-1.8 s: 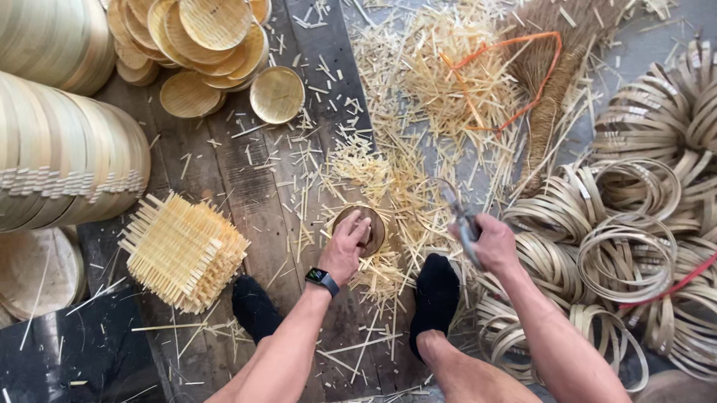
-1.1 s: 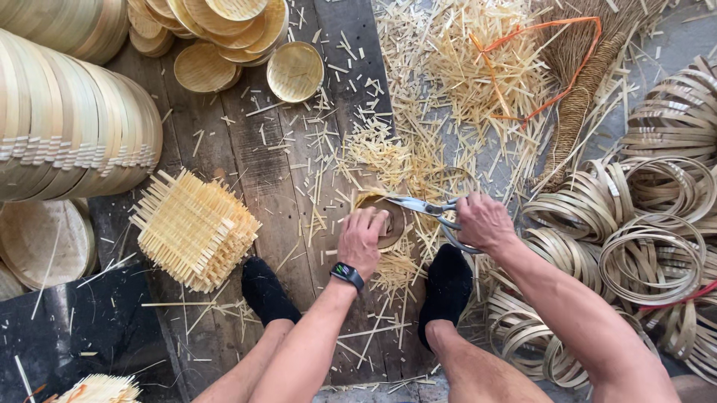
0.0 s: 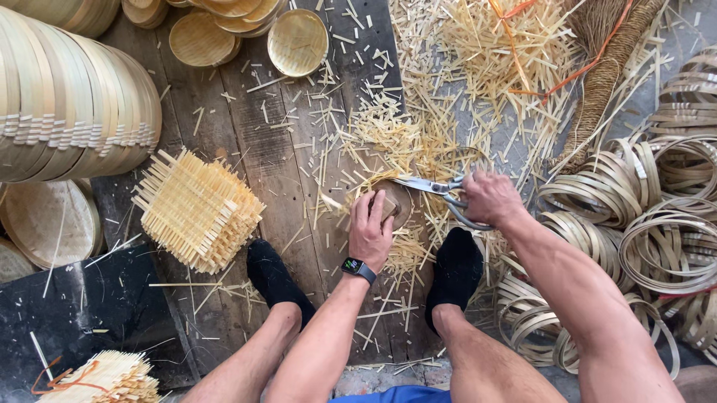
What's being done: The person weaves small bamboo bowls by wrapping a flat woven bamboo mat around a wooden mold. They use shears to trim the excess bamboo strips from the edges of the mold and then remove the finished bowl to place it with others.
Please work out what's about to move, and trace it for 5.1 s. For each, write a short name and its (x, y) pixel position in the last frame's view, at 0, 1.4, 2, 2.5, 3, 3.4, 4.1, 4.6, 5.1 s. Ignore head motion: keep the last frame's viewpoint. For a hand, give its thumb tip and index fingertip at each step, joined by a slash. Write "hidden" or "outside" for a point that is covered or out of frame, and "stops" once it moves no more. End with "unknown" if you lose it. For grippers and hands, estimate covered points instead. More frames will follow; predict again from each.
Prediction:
metal shears: (444, 189) (439, 195) (443, 198) (445, 199) (444, 201) (444, 196) (449, 201) (451, 202) (443, 203)
round wooden mold with block handle: (387, 205) (382, 209) (385, 212) (382, 212) (384, 213) (383, 211) (386, 214) (387, 220) (388, 221)
small woven bamboo bowl: (385, 201) (381, 207) (385, 210) (382, 210) (385, 212) (383, 211) (386, 214) (388, 218) (388, 220)
left hand: (388, 218)/(378, 190) (391, 218)/(376, 194) (381, 228)/(387, 198) (396, 224)/(397, 199) (389, 228)/(393, 201) (398, 230)/(396, 202) (401, 229)/(396, 202) (384, 239)/(386, 208) (402, 240)/(396, 211)
right hand: (466, 197)/(475, 195) (466, 197)/(478, 194) (458, 206)/(479, 194) (466, 205)/(476, 193) (471, 208)/(472, 193) (462, 204)/(477, 195) (462, 213)/(484, 210) (469, 209)/(487, 204) (467, 206)/(479, 200)

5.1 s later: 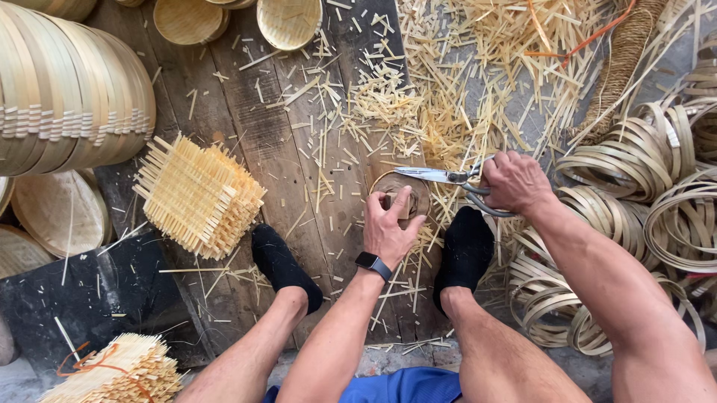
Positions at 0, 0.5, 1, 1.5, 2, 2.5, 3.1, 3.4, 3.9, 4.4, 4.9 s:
metal shears: (459, 178) (463, 176) (505, 124) (489, 126) stops
round wooden mold with block handle: (399, 199) (400, 202) (398, 206) (404, 218) (397, 201) (390, 201) (391, 202) (417, 201) (382, 206) (373, 190) (370, 187)
small woven bamboo bowl: (399, 198) (400, 201) (398, 205) (404, 216) (397, 201) (388, 199) (381, 197) (337, 171) outside stops
left hand: (414, 218)/(407, 188) (400, 218)/(416, 197) (384, 189)/(377, 176) (392, 188)/(392, 186) (380, 213)/(385, 209) (369, 210)/(364, 206) (359, 187)/(372, 191) (314, 136)/(319, 145) (369, 187)/(379, 201) (223, 204)/(188, 180) (150, 199)/(148, 194)
right hand: (485, 181)/(498, 174) (489, 180)/(506, 177) (493, 173)/(522, 143) (419, 202)/(422, 199) (421, 202)/(424, 203) (388, 218)/(412, 200) (392, 212)/(404, 206) (434, 198)/(427, 201) (410, 195)/(392, 195) (393, 195)/(388, 191) (412, 185)/(403, 191)

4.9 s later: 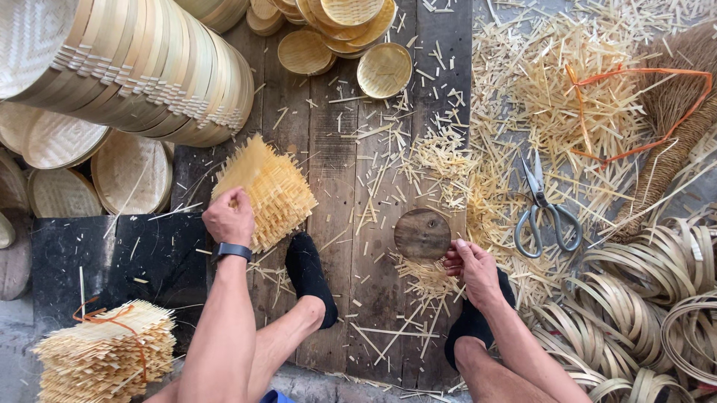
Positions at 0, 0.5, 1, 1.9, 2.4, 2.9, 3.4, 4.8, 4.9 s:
flat woven bamboo mat: (260, 190) (436, 236) (431, 237) (434, 237) (427, 224) (449, 222) (479, 213) (434, 237) (437, 236)
flat woven bamboo mat: hidden hidden hidden hidden hidden (436, 221) (379, 214) (292, 201) (292, 201)
left hand: (244, 193)/(244, 189) (433, 287)/(432, 278) (380, 235)/(385, 233) (384, 236)/(387, 239) (387, 223)/(392, 225) (416, 234)/(419, 237) (332, 211)/(335, 210) (408, 250)/(402, 241) (410, 249)/(404, 240)
right hand: (461, 243)/(451, 246) (462, 246)/(459, 241) (461, 249)/(462, 245) (475, 237)/(477, 232) (415, 298)/(433, 231) (444, 269)/(447, 261) (517, 239)/(513, 244) (459, 250)/(462, 245) (466, 248)/(468, 243)

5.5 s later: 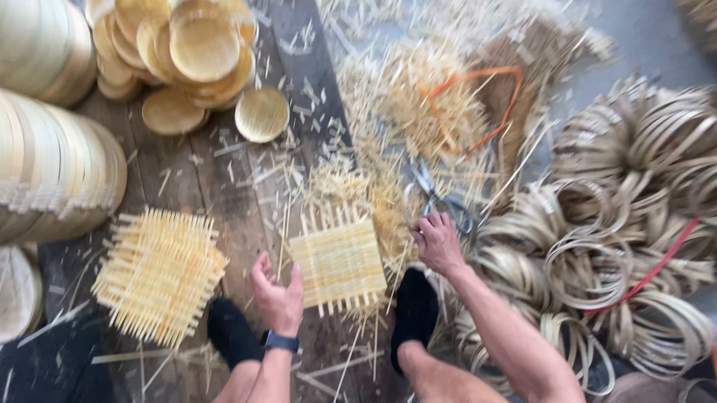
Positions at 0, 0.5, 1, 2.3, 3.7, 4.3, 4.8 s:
flat woven bamboo mat: (338, 263) (338, 263) (338, 263) (338, 263) (338, 263) (338, 263) (354, 245)
thin bamboo ring: hidden (406, 255) (405, 304) (330, 262) (358, 240) (364, 233) (365, 231)
left hand: (296, 267)/(264, 255) (367, 239)/(372, 219) (334, 245)/(339, 257) (270, 212)/(285, 230) (316, 216)/(324, 226) (336, 238)/(331, 235) (340, 235)/(334, 232)
right hand: (418, 233)/(418, 228) (411, 234)/(413, 207) (367, 263)/(366, 246) (344, 252)/(346, 239) (379, 220)/(381, 224) (391, 220)/(390, 216) (388, 220)/(391, 215)

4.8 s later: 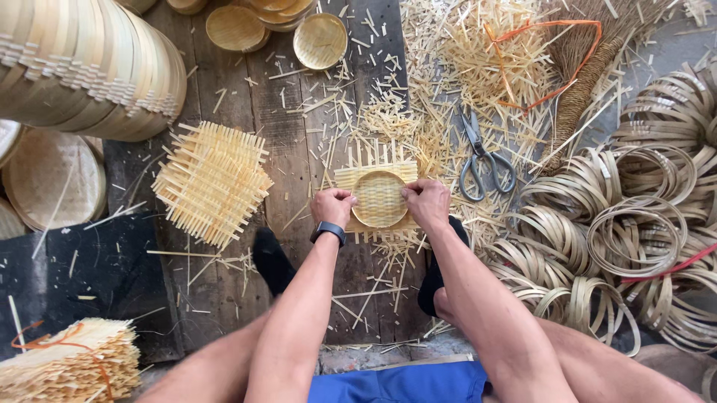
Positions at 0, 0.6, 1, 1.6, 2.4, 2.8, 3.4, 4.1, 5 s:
metal shears: (479, 152) (479, 152) (479, 152) (479, 152) (479, 152) (479, 152) (479, 152) (479, 152) (458, 176)
flat woven bamboo mat: (379, 199) (384, 200) (381, 196) (382, 191) (395, 201) (395, 205) (390, 205) (381, 197) (371, 194)
thin bamboo ring: (380, 199) (386, 204) (383, 201) (384, 198) (395, 203) (394, 207) (390, 207) (381, 198) hidden
left hand: (354, 199)/(348, 196) (358, 203)/(353, 195) (356, 197)/(350, 194) (356, 199)/(349, 194) (389, 176)/(389, 172) (390, 177)/(385, 179) (371, 179)/(361, 180) (371, 180)/(366, 169) (379, 211)/(375, 184)
right hand: (404, 190)/(408, 187) (410, 196)/(414, 191) (411, 193)/(413, 187) (385, 208)/(385, 230) (385, 229)/(385, 235) (403, 185)/(412, 196) (399, 183)/(414, 200) (450, 153)/(452, 166) (458, 212)/(476, 196)

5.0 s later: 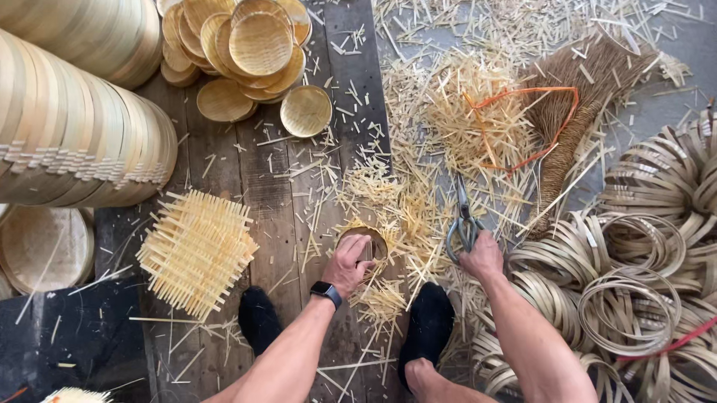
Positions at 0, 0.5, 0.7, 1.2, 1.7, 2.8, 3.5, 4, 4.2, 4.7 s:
metal shears: (464, 217) (451, 273) (425, 263) (428, 257) (428, 252) (422, 251) (415, 248) (414, 250) (421, 251) (422, 251)
round wooden mold with block handle: (362, 249) (363, 247) (366, 252) (373, 256) (373, 251) (371, 256) stops
flat woven bamboo mat: (364, 246) (365, 245) (368, 248) (374, 252) (375, 248) (372, 254) stops
left hand: (372, 263)/(368, 236) (376, 256)/(358, 237) (383, 260)/(365, 240) (386, 266)/(373, 242) (386, 267)/(377, 243) (376, 272)/(374, 247) (379, 275)/(367, 246) (368, 276)/(372, 249) (369, 280)/(374, 250) (374, 275)/(366, 244)
right hand: (463, 256)/(482, 239) (446, 288)/(468, 281) (424, 281)/(451, 271) (431, 272)/(454, 263) (436, 261)/(455, 251) (440, 258)/(457, 256) (425, 264)/(444, 250) (423, 263)/(443, 250) (443, 257)/(451, 255) (449, 259)/(455, 255)

